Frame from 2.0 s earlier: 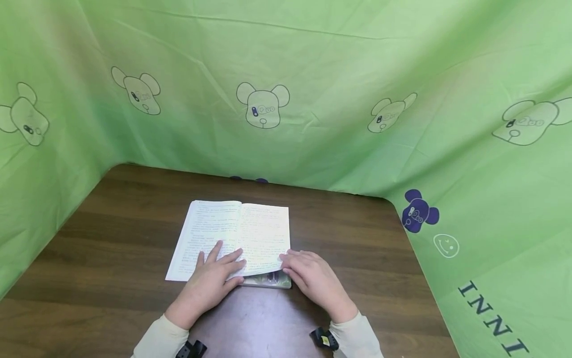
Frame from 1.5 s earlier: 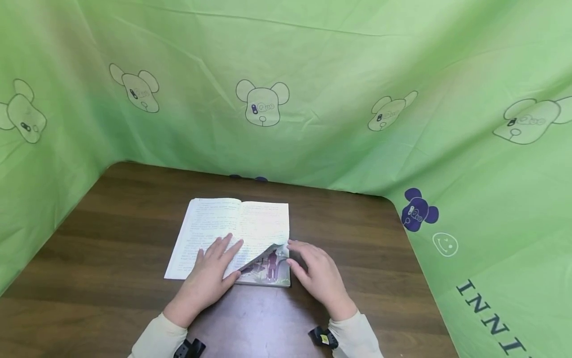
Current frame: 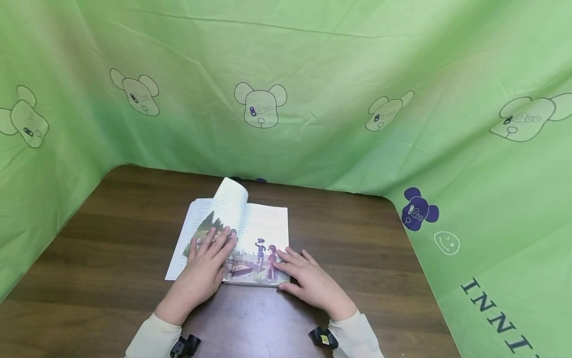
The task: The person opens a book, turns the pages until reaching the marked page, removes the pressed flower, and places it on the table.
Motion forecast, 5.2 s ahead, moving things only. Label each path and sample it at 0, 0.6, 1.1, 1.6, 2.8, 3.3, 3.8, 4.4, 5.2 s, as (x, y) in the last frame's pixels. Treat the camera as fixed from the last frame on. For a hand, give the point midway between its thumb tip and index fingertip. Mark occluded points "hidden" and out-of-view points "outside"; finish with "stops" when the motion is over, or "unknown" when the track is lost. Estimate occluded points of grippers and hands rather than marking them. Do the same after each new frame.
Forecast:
left hand: (246, 251) (245, 259) (249, 261) (260, 272) (244, 244) (239, 243) (246, 257) (242, 257) (248, 260)

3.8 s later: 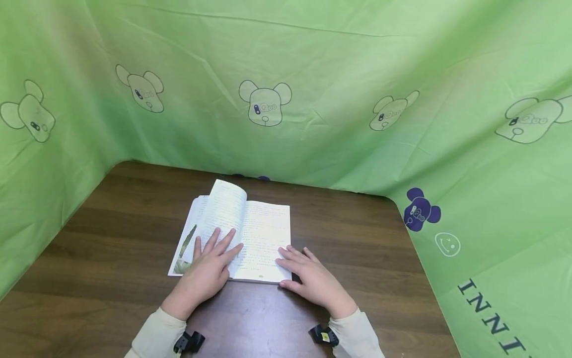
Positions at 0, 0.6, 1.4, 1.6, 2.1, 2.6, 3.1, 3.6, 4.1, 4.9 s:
left hand: (248, 255) (244, 254) (250, 258) (253, 263) (259, 269) (259, 267) (255, 260) (247, 242) (244, 242) (249, 252)
right hand: (293, 271) (293, 272) (299, 277) (300, 275) (299, 267) (300, 261) (304, 253) (292, 275) stops

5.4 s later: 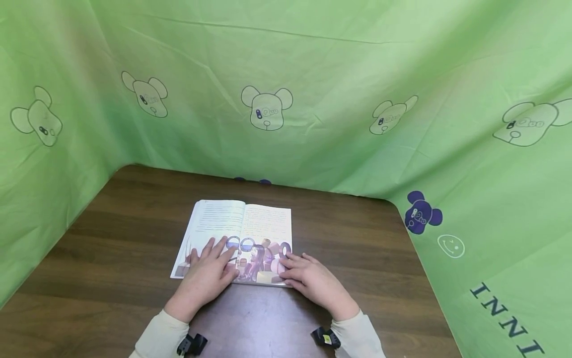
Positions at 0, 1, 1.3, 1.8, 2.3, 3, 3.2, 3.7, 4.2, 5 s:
left hand: (252, 259) (263, 275) (262, 273) (260, 268) (247, 244) (251, 250) (249, 251) (248, 259) (254, 261) (263, 274)
right hand: (298, 279) (300, 271) (299, 269) (303, 257) (295, 271) (296, 278) (296, 278) (296, 278) (299, 278) (299, 267)

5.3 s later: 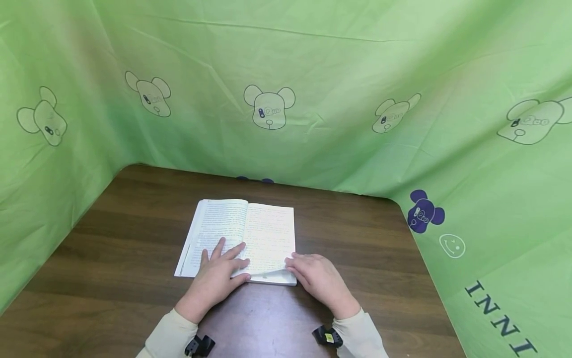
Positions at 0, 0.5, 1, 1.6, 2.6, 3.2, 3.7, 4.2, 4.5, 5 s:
left hand: (265, 270) (260, 258) (251, 241) (251, 244) (246, 255) (257, 256) (265, 267) (267, 269) (265, 265) (261, 253)
right hand: (301, 266) (307, 257) (297, 275) (298, 277) (297, 276) (298, 276) (300, 276) (302, 266) (303, 262) (305, 253)

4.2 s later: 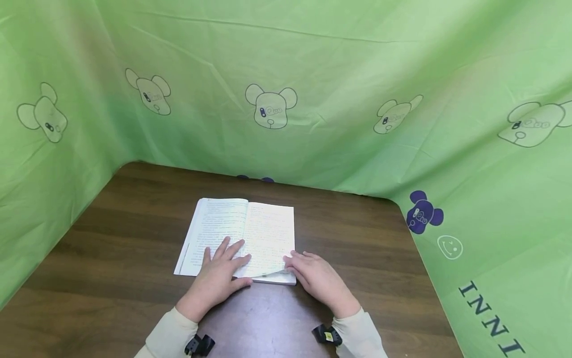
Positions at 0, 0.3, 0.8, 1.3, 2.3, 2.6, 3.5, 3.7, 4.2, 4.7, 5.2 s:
left hand: (266, 268) (265, 264) (261, 252) (249, 239) (251, 252) (250, 252) (261, 266) (267, 270) (264, 265) (253, 241) (252, 242)
right hand: (302, 266) (303, 262) (305, 253) (298, 273) (298, 273) (298, 273) (304, 274) (303, 268) (306, 259) (298, 268) (297, 273)

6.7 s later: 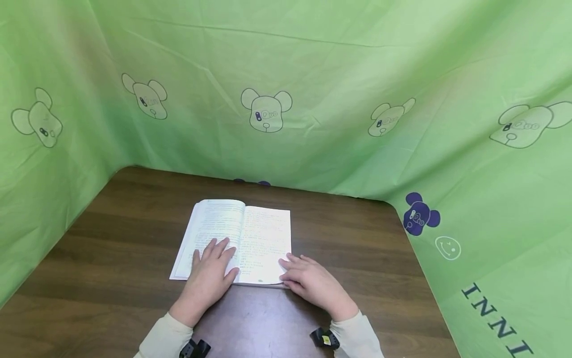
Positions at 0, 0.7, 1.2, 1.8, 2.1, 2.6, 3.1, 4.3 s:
left hand: (251, 258) (263, 274) unknown
right hand: (299, 281) (300, 275) (298, 269) (303, 260) (299, 266) (296, 281) unknown

